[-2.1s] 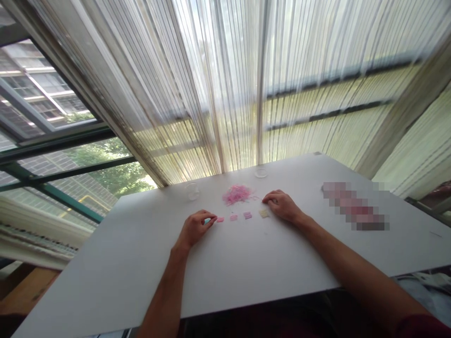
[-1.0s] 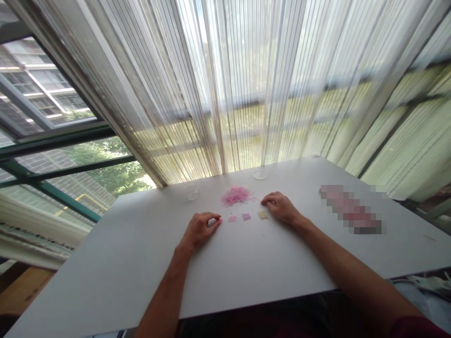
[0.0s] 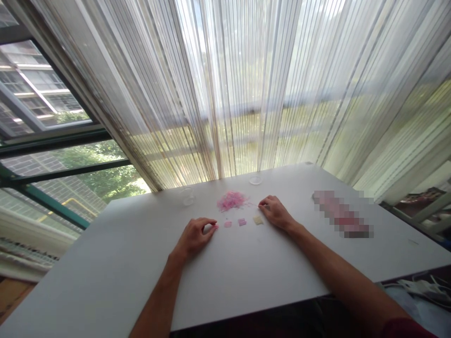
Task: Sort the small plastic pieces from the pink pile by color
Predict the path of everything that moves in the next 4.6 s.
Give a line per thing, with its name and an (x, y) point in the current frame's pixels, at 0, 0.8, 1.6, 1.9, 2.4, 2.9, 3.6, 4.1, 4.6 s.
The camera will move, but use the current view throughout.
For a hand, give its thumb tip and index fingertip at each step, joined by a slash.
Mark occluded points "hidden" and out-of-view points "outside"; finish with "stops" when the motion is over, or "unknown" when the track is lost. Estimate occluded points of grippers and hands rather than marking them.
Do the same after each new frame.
small pale pink plastic piece: hidden (237, 230) (237, 230) (237, 230) (236, 231) (224, 222) (236, 227) stops
left hand: (214, 229)/(217, 226) (233, 233)/(236, 233) (233, 235)/(235, 234) (232, 234)/(234, 234) (231, 233)/(233, 234) (221, 225)/(222, 225) (232, 232)/(235, 231) stops
right hand: (260, 206)/(259, 208) (242, 233)/(239, 234) (242, 232)/(240, 233) (242, 233)/(239, 233) (243, 232)/(241, 234) (254, 213)/(251, 213) (240, 229)/(237, 229) (241, 231)/(241, 233) (243, 231)/(242, 234)

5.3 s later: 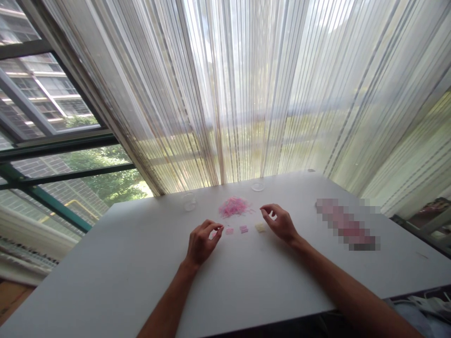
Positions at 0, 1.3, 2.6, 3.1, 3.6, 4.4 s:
small pale pink plastic piece: (224, 227) (226, 229) (235, 232) (234, 232) (227, 230) (237, 229)
left hand: (221, 229)/(222, 228) (223, 231)/(224, 228) (231, 236)/(233, 231) (230, 237)/(233, 232) (225, 232)/(227, 231) (235, 232)/(239, 230)
right hand: (263, 211)/(261, 212) (257, 208)/(255, 211) (240, 233)/(238, 236) (239, 233)/(238, 236) (253, 215)/(248, 215) (258, 210)/(255, 211)

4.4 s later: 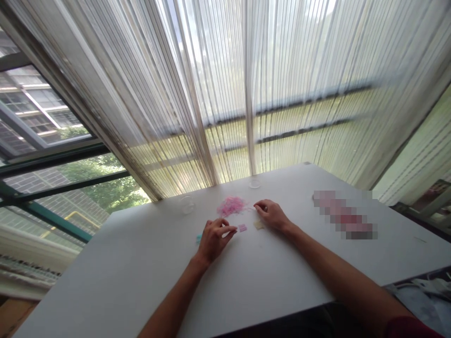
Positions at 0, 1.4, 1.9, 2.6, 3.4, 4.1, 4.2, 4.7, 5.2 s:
small pale yellow plastic piece: hidden hidden (223, 200) (222, 200) (235, 223) (236, 227) (235, 226) (240, 221) (235, 228)
left hand: (234, 231)/(237, 229) (223, 206)/(226, 203) (221, 201)/(224, 201) (221, 201)/(222, 202) (232, 225)/(233, 227) (231, 230)/(231, 225) (232, 231)/(233, 226) (224, 226)/(225, 227) (232, 231)/(234, 233)
right hand: (256, 207)/(253, 208) (258, 209)/(252, 210) (257, 209)/(252, 209) (257, 209)/(252, 209) (238, 228)/(238, 224) (240, 227)/(241, 228) (240, 229)/(240, 229) (243, 223)/(243, 225) (239, 230)/(237, 231)

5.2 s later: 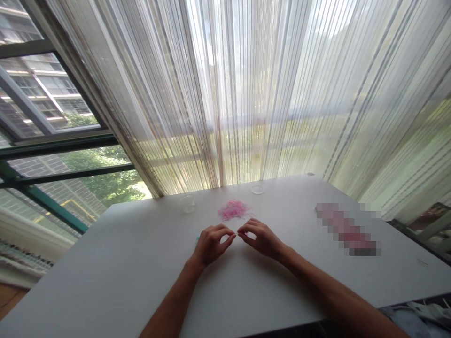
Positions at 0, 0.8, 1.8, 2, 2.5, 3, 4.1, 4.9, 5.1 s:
small pale yellow plastic piece: (237, 233) (240, 233) (239, 234) (238, 236) (238, 232) (246, 224) (240, 238) (262, 224) (262, 230)
left hand: (234, 236)/(235, 238) (234, 238)/(235, 233) (234, 236)/(236, 237) (234, 237)/(236, 238) (234, 237)/(235, 238) (224, 230)/(226, 230) (237, 241)/(239, 240) (235, 240)/(236, 239) (233, 240)/(235, 238)
right hand: (240, 235)/(239, 237) (242, 234)/(243, 236) (243, 236)/(242, 236) (241, 238)/(239, 234) (243, 235)/(241, 237) (249, 226)/(248, 229) (243, 242)/(242, 239) (264, 225)/(262, 227) (264, 229)/(264, 231)

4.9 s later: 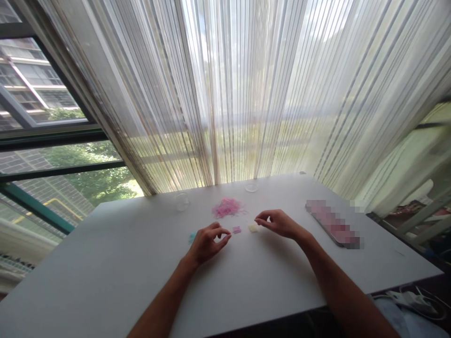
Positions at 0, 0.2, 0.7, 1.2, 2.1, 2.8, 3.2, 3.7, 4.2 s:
left hand: (228, 236)/(230, 235) (227, 236)/(229, 235) (227, 236)/(228, 235) (226, 235)/(227, 235) (217, 215)/(220, 211) (234, 206)/(237, 200) (232, 203)/(233, 202) (232, 198)/(233, 198) (234, 206)/(233, 206)
right hand: (257, 221)/(255, 224) (257, 225)/(257, 227) (261, 231)/(260, 233) (259, 231)/(258, 229) (255, 217)/(252, 216) (254, 212)/(250, 212) stops

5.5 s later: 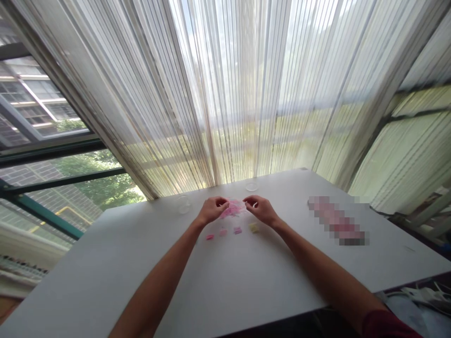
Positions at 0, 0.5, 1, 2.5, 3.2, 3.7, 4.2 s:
small translucent pink plastic piece: (235, 202) (236, 203) (239, 203) (234, 215) (224, 220) (226, 222) (227, 223)
left hand: (230, 203)/(229, 204) (230, 204)/(231, 203) (236, 204)/(236, 207) (232, 220)/(233, 214) (221, 223)/(223, 222) (224, 225)/(226, 225) (226, 227)/(227, 225)
right hand: (246, 203)/(243, 202) (248, 207)/(246, 208) (244, 206)/(242, 204) (236, 215)/(235, 216) (245, 204)/(246, 207) (249, 200)/(248, 205) (247, 214)/(241, 214)

